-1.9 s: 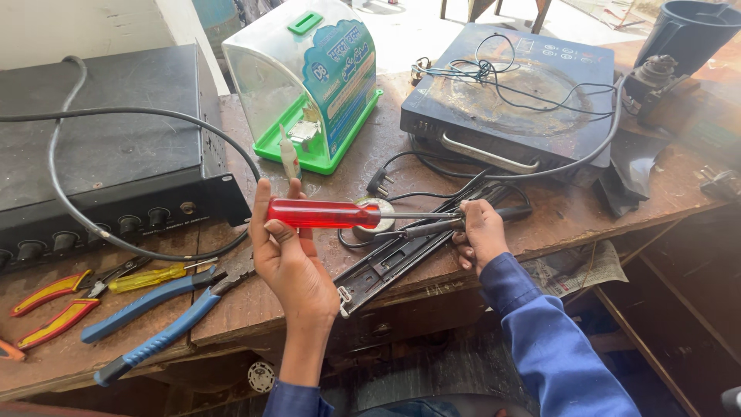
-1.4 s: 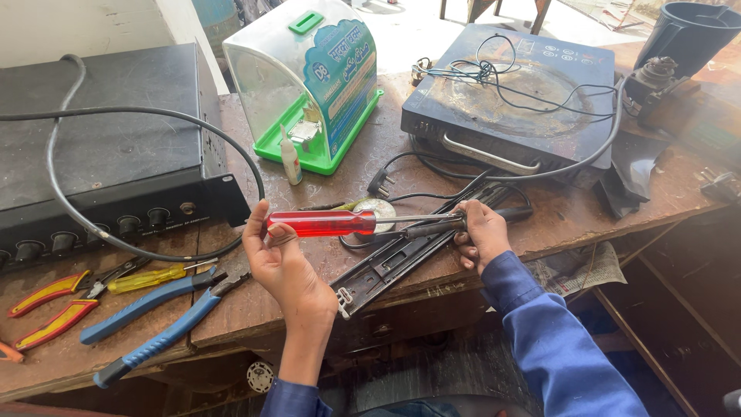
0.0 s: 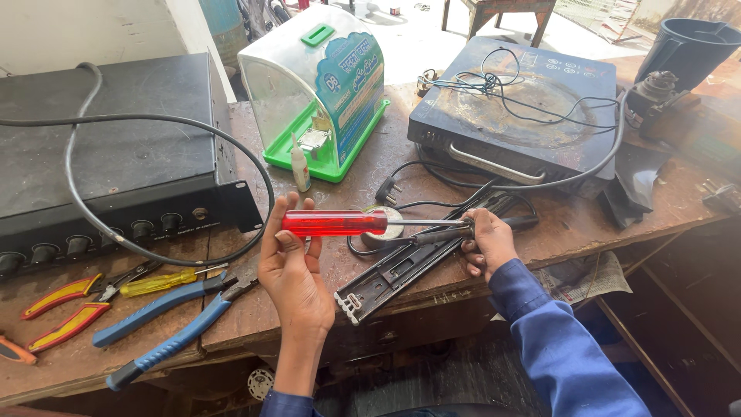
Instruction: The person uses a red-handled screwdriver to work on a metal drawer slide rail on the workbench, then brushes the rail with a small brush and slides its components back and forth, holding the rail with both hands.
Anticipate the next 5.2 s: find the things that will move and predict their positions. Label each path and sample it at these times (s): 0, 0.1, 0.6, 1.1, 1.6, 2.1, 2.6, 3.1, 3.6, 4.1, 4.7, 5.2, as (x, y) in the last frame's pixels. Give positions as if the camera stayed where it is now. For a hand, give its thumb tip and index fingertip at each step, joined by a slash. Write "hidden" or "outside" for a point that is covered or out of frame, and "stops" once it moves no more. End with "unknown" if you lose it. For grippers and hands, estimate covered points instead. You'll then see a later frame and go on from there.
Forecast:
red-handled screwdriver: (374, 221) (373, 222) (377, 225) (375, 230) (377, 240) (374, 237) (387, 238) (384, 240) (383, 237) (386, 241) (386, 241) (390, 247)
left hand: (285, 227)/(284, 200) (285, 229)/(284, 200) (295, 231)/(286, 208) (288, 234)/(284, 199) (297, 241)/(272, 211) (308, 216)/(309, 246) (345, 253)/(341, 231) (361, 253)/(358, 239) (327, 248)/(376, 236) (370, 255)/(364, 241) (330, 254)/(367, 223) (367, 279)/(383, 239)

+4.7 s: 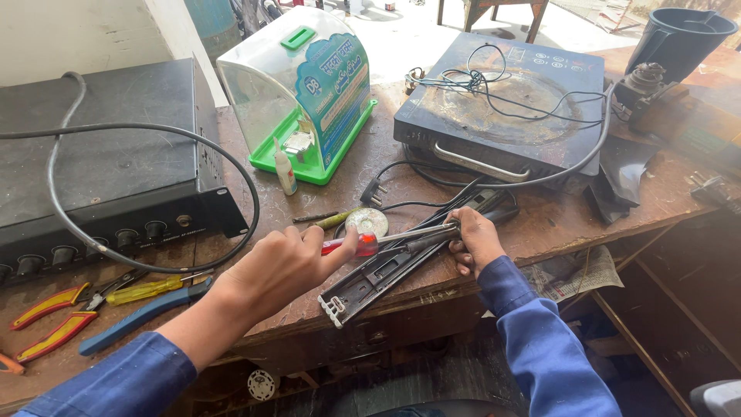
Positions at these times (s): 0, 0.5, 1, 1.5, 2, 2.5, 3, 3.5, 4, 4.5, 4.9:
red-handled screwdriver: (366, 243) (369, 252) (360, 248) (319, 226) (310, 226) (356, 171) (364, 167) (320, 176) stops
black soldering iron: (456, 229) (457, 228) (455, 225) (453, 231) (485, 233) (482, 225) (478, 223) (471, 226) (407, 171) (375, 160) (372, 158)
metal drawer slide rail: (411, 255) (411, 255) (411, 255) (411, 255) (411, 255) (411, 255) (411, 255) (411, 255) (420, 244) (416, 256) (423, 244)
left hand: (313, 257)/(349, 226) (348, 282)/(364, 242) (325, 250)/(373, 226) (292, 258)/(308, 214) (308, 257)/(292, 217) (359, 194)/(341, 179) (366, 193)/(352, 175) (431, 271)/(439, 241) (386, 213)/(380, 198) (369, 190)/(366, 171) (412, 246)/(405, 224)
right hand: (457, 212)/(448, 223) (462, 211)/(449, 223) (457, 211)/(448, 220) (461, 206)/(449, 214) (495, 220)/(489, 192) (487, 216)/(515, 216) (480, 225)/(477, 223) (467, 242)/(462, 217) (456, 239)/(491, 213) (462, 227)/(494, 216) (457, 226)/(480, 208)

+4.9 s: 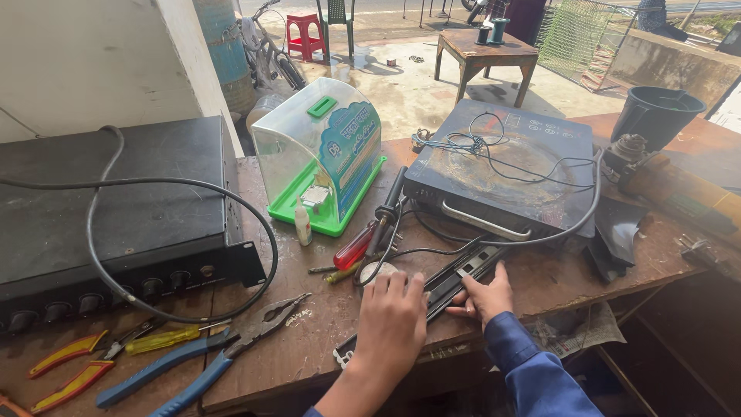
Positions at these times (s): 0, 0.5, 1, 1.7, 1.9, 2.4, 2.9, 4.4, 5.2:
metal drawer slide rail: (432, 295) (430, 304) (428, 300) (443, 291) (439, 295) (434, 296) (434, 292) (439, 293) (445, 286)
small orange-handled brush: outside outside outside outside (4, 377) (57, 416) (336, 400) (329, 341) (350, 332)
left hand: (423, 299)/(416, 277) (386, 367)/(372, 322) (371, 352)/(353, 322) (67, 363)/(23, 378) (48, 369)/(9, 378) outside outside/(330, 380) (330, 350)/(334, 335) (354, 332)/(359, 322)
right hand: (463, 277)/(484, 260) (467, 282)/(497, 263) (468, 282)/(466, 277) (469, 278)/(468, 272) (468, 279)/(467, 274) (475, 283)/(485, 258) (423, 326)/(429, 273) (428, 327)/(434, 276) (433, 321)/(436, 273)

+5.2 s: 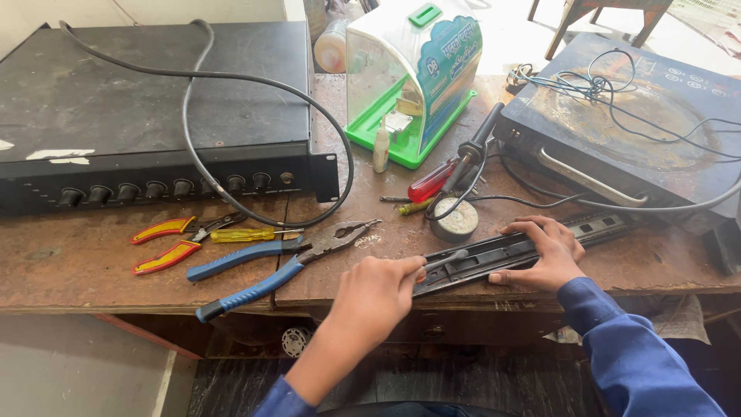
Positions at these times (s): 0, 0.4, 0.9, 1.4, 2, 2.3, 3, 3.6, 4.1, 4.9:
metal drawer slide rail: (513, 249) (508, 253) (505, 248) (509, 247) (510, 247) (504, 249) (507, 248) (499, 251) (497, 250) (490, 252)
small orange-handled brush: (419, 271) (395, 276) (368, 275) (345, 350) (327, 330) (365, 354) (461, 257) (422, 262) (432, 256) (401, 268)
left hand: (419, 273)/(424, 264) (391, 279)/(395, 268) (356, 277)/(367, 287) (335, 357)/(332, 323) (329, 358)/(322, 326) (363, 364)/(355, 342) (462, 261)/(456, 258) (415, 273)/(422, 255) (426, 268)/(433, 252) (394, 280)/(404, 259)
right hand: (494, 282)/(506, 234) (487, 284)/(504, 235) (481, 281)/(501, 232) (489, 280)/(507, 231) (487, 279)/(504, 230) (483, 276)/(504, 226) (493, 277)/(553, 232) stops

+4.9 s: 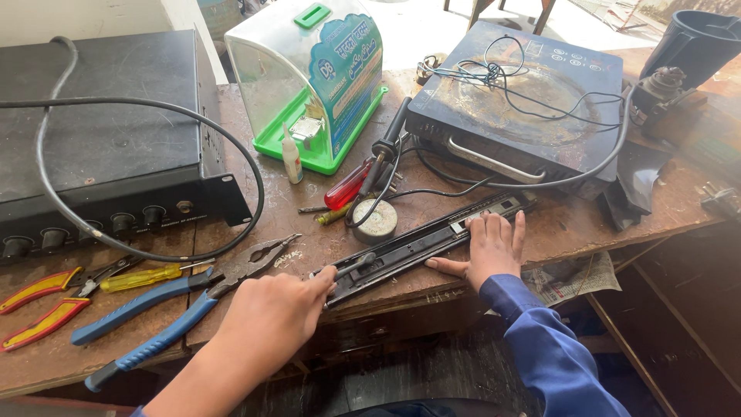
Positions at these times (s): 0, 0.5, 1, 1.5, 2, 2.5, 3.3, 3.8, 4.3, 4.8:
metal drawer slide rail: (426, 242) (431, 239) (435, 234) (429, 238) (431, 238) (430, 237) (449, 230) (459, 229) stops
small orange-handled brush: (332, 278) (361, 261) (398, 242) (280, 238) (331, 275) (344, 279) (247, 350) (267, 375) (244, 404) outside
left hand: (326, 293)/(334, 269) (359, 267)/(359, 259) (400, 245)/(392, 248) (268, 271)/(270, 226) (322, 274)/(333, 282) (326, 280)/(349, 292) (260, 362)/(246, 340) (269, 394)/(267, 367) outside/(244, 396) outside/(255, 391)
right hand: (429, 265)/(476, 219) (429, 263)/(475, 216) (433, 261)/(480, 213) (434, 259)/(479, 211) (432, 258)/(479, 210) (432, 260)/(479, 212) (454, 253)/(494, 206) (464, 252)/(502, 205) stops

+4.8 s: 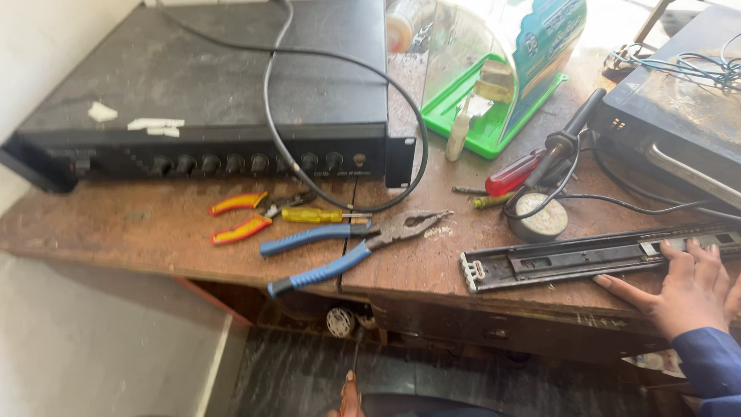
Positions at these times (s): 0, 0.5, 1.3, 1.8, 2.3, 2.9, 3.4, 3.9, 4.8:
metal drawer slide rail: (603, 257) (598, 256) (595, 254) (587, 255) (582, 255) (587, 257) (578, 261) (572, 257) (575, 252)
small orange-handled brush: (352, 376) (411, 381) (416, 385) (426, 344) (564, 266) (594, 265) (517, 273) (458, 251) (425, 273)
left hand: (360, 380)/(355, 351) (390, 386)/(402, 370) (423, 379)/(412, 350) (425, 367)/(417, 332) (566, 282)/(568, 260) (595, 273)/(587, 272) (514, 283)/(509, 281) (446, 265)/(454, 253) (416, 292)/(416, 258)
right hand: (604, 283)/(671, 244) (601, 282)/(671, 242) (595, 279)/(665, 240) (595, 281)/(656, 244) (601, 282)/(650, 243) (602, 288)/(656, 241) (599, 286)/(655, 240) (594, 283)/(653, 235) (596, 279)/(656, 232)

